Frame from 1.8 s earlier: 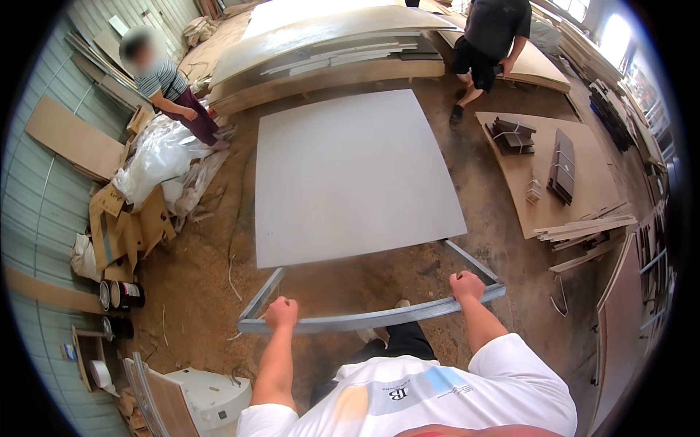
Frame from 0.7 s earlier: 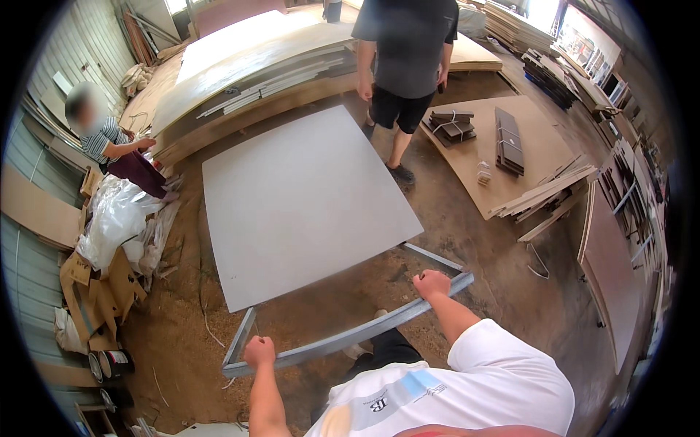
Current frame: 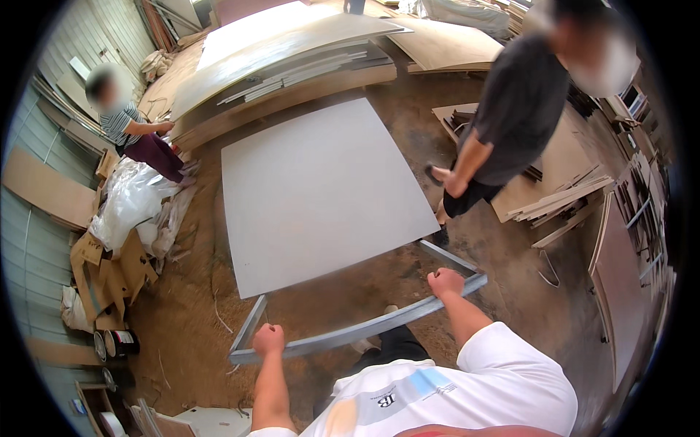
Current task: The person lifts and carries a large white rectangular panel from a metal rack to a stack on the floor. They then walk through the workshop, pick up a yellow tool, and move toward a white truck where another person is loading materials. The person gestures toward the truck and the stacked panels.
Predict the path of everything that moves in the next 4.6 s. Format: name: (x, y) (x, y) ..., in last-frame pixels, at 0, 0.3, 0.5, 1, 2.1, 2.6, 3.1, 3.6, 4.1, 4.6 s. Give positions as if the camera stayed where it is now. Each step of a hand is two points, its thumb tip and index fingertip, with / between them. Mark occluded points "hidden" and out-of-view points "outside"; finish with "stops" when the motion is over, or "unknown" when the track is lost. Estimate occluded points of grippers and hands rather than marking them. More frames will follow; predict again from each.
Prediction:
left hand: (275, 328)/(274, 333) (276, 328)/(274, 333) (275, 328)/(274, 333) (275, 328)/(275, 333) (290, 319)/(288, 324) (448, 275)/(441, 283) (445, 290)/(440, 295) (471, 162)/(468, 165) (434, 109)/(433, 112) (420, 101)/(419, 105)

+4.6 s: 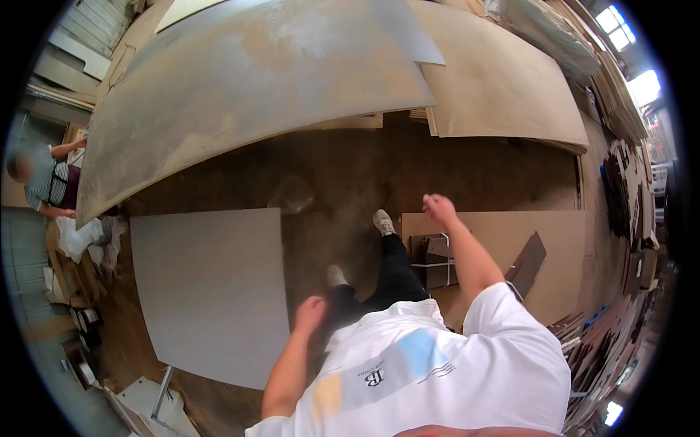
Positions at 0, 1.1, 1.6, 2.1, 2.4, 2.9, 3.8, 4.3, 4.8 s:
large dusty gray-brown panel: (252, 85) (261, 108) (260, 153) (254, 207) (251, 230) (267, 296) (281, 300) (255, 255) (255, 255)
large smooth gray panel: (413, 33) (413, 33) (413, 33) (413, 33) (413, 33) (413, 33) (413, 33) (413, 33) (325, 53)
left hand: (321, 303)/(322, 300) (394, 213)/(395, 213) (391, 235)/(392, 233) (379, 320)/(381, 319) (369, 342)/(378, 337) (359, 377)/(367, 375) (368, 344)/(364, 349) (373, 263)/(371, 263) (354, 224)/(346, 224)
right hand: (425, 197)/(426, 205) (423, 113)/(427, 130) (412, 197)/(405, 212) (399, 113)/(401, 124) (394, 141)/(398, 151) (391, 229)/(391, 235) (387, 274)/(400, 271) (404, 180)/(407, 186) (429, 59)/(427, 68)

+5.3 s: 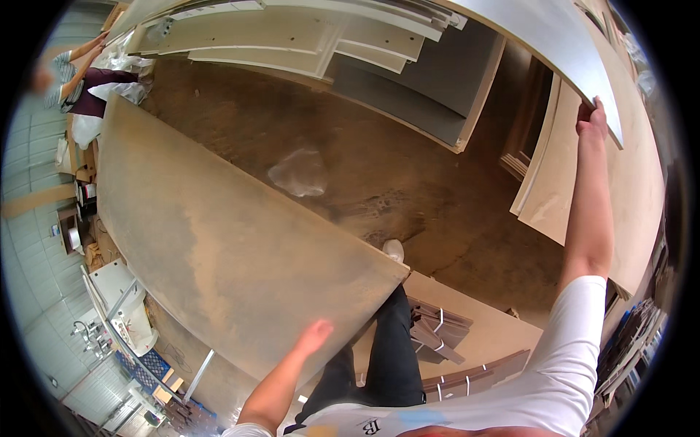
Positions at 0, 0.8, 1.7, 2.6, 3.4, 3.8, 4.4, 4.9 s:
large smooth gray panel: (536, 27) (342, 13) (328, 32) (322, 8) outside (276, 54) (240, 154) (261, 252)
left hand: (331, 327)/(330, 323) (335, 354)/(338, 346) (413, 328)/(414, 321) (519, 218)/(516, 217) (518, 221)/(514, 212) (424, 328)/(428, 311) (412, 276)/(417, 260) (343, 347)/(347, 338)
right hand: (595, 96)/(592, 98) (510, 155)/(503, 156) (471, 172)/(454, 178) (530, 37)/(528, 53) (539, 53)/(528, 74) (496, 17)/(494, 33) (491, 148)/(472, 165) (494, 179)/(485, 191)

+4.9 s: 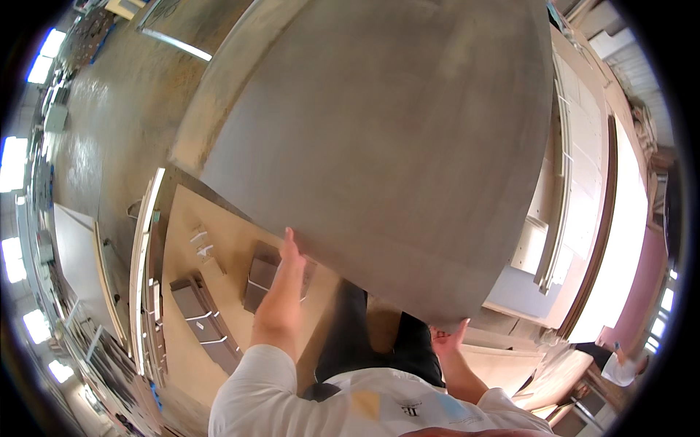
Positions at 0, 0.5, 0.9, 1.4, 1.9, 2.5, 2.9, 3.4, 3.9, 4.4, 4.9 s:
large smooth gray panel: (388, 147) (334, 130) (342, 78) stops
left hand: (288, 228)/(295, 229) (293, 239)/(291, 245) (337, 284)/(337, 288) (320, 296)/(318, 296) (369, 321)/(366, 316) (333, 348)/(333, 350) (330, 351)/(331, 351) (320, 354)/(321, 352) (300, 359)/(303, 357) (249, 336)/(253, 334) (157, 260)/(161, 257)
right hand: (469, 320)/(454, 316) (397, 278)/(381, 281) (407, 292)/(405, 299) (447, 318)/(442, 323) (471, 323)/(465, 324) (460, 311)/(454, 312) (455, 312)/(452, 315) (426, 300)/(426, 296) (396, 293)/(396, 293) (318, 225)/(321, 228) (246, 161)/(249, 165)

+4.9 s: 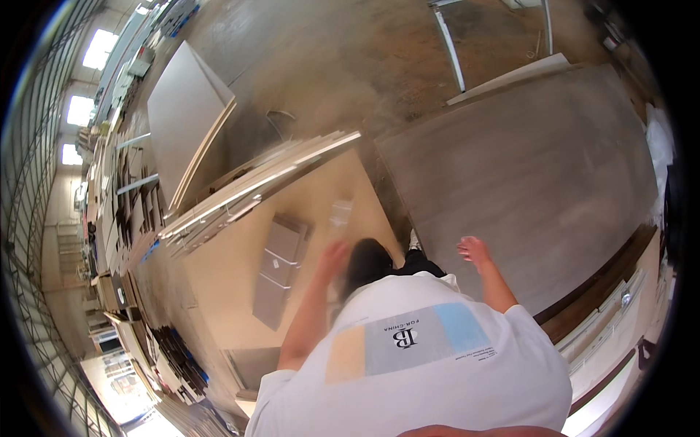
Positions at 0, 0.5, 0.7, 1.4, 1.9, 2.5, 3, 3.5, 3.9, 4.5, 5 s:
left hand: (343, 247)/(345, 244) (324, 230)/(326, 227) (337, 188)/(339, 190) (332, 150)/(334, 153) (313, 150)/(315, 150) (302, 122)/(308, 129) (313, 69)/(315, 72) (300, 81)/(303, 84) (305, 99)/(309, 103) (363, 115)/(369, 117) (342, 104)/(345, 106)
right hand: (465, 241)/(462, 241) (469, 250)/(466, 253) (453, 243)/(451, 245) (426, 214)/(424, 219) (430, 181)/(427, 186) (422, 163)/(419, 168) (380, 112)/(379, 120) (394, 72)/(396, 78) (414, 47)/(413, 49) (319, 42)/(323, 44) (297, 76)/(297, 78)

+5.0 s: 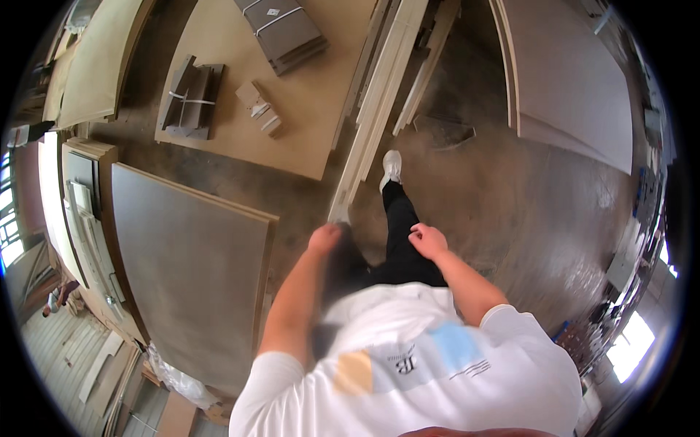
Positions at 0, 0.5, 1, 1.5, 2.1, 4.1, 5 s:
bundle of long pale wood strips: (380, 93) (388, 75) (380, 93) (399, 56) (405, 29) stops
left hand: (337, 233)/(336, 231) (342, 215)/(336, 211) (350, 212)/(347, 207) (363, 156)/(361, 154) (352, 190)/(343, 180) (348, 315)/(349, 313) (389, 348)/(386, 345)
right hand: (413, 237)/(415, 232) (406, 203)/(410, 196) (402, 202)/(407, 197) (405, 203)/(408, 199) (401, 205)/(405, 200) (468, 201)/(470, 199) (407, 235)/(405, 232)

